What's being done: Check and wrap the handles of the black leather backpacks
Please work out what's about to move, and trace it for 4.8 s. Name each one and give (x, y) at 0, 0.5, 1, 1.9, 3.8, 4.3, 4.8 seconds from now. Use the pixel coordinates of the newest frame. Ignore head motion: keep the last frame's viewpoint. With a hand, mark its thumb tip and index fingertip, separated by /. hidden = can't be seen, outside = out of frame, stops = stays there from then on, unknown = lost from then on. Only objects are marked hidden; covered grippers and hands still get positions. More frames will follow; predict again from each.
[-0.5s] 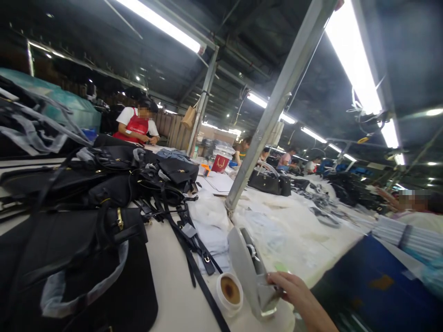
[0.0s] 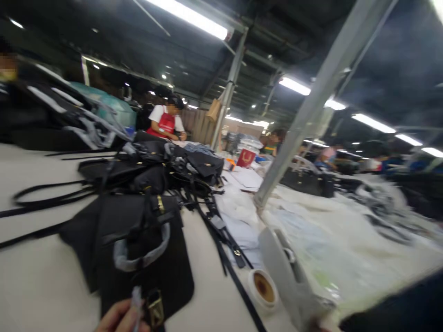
black leather backpack: (142, 258) (142, 258) (142, 258) (142, 258) (123, 262) hidden (118, 255)
translucent white wrapping sheet: hidden outside outside outside (92, 292) hidden hidden

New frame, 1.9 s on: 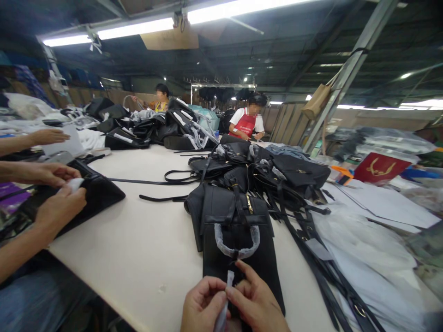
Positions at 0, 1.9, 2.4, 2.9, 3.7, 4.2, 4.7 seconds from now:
black leather backpack: (238, 251) (230, 236) (192, 242) (229, 229) (238, 241) (237, 235) (235, 230)
translucent white wrapping sheet: (225, 301) (211, 247) hidden hidden hidden hidden hidden
left hand: (228, 289)/(226, 293) (208, 216)/(218, 211) (202, 158)/(197, 164) unknown

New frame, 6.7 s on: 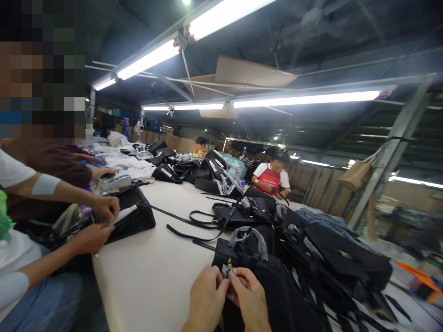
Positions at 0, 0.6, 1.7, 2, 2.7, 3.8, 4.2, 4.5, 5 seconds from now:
small translucent wrapping sheet: (226, 275) (230, 279) (230, 281) (227, 281) (226, 284) (229, 290) (228, 289) (228, 286) (228, 283)
left hand: (226, 279)/(222, 289) (234, 274)/(229, 285) (230, 274)/(227, 282) (231, 274)/(225, 289) (229, 281)/(226, 283) (233, 279)/(230, 279) (230, 280)/(227, 290) (227, 281)/(225, 293) (225, 281)/(225, 297)
right hand: (228, 268)/(230, 275) (231, 267)/(231, 274) (233, 273)/(229, 277) (229, 273)/(229, 282) stops

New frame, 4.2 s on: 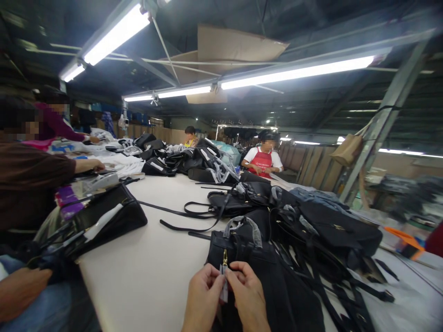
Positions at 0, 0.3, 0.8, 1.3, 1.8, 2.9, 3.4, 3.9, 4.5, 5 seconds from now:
left hand: (225, 273)/(223, 283) (222, 273)/(221, 286) (221, 274)/(222, 289) (223, 276)/(226, 291) (230, 272)/(223, 286) unknown

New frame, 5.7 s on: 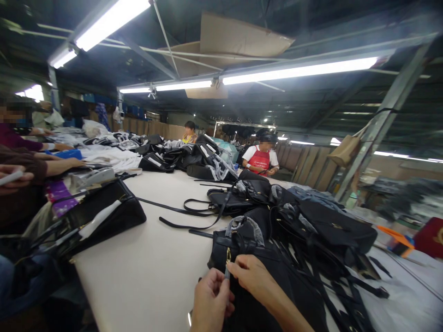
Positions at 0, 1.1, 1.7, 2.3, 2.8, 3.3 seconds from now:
small translucent wrapping sheet: (227, 276) (226, 284) (237, 288) (238, 300) (237, 307) (232, 304)
left hand: (233, 274)/(227, 287) (231, 273)/(227, 272) (227, 273)/(228, 288) (222, 261)/(232, 287) (232, 275)/(225, 293) (231, 271)/(229, 290)
right hand: (226, 263)/(238, 276) (232, 273)/(236, 277) (231, 269)/(239, 281) (232, 277)/(236, 286) (231, 283)/(236, 296) (231, 280)/(234, 294)

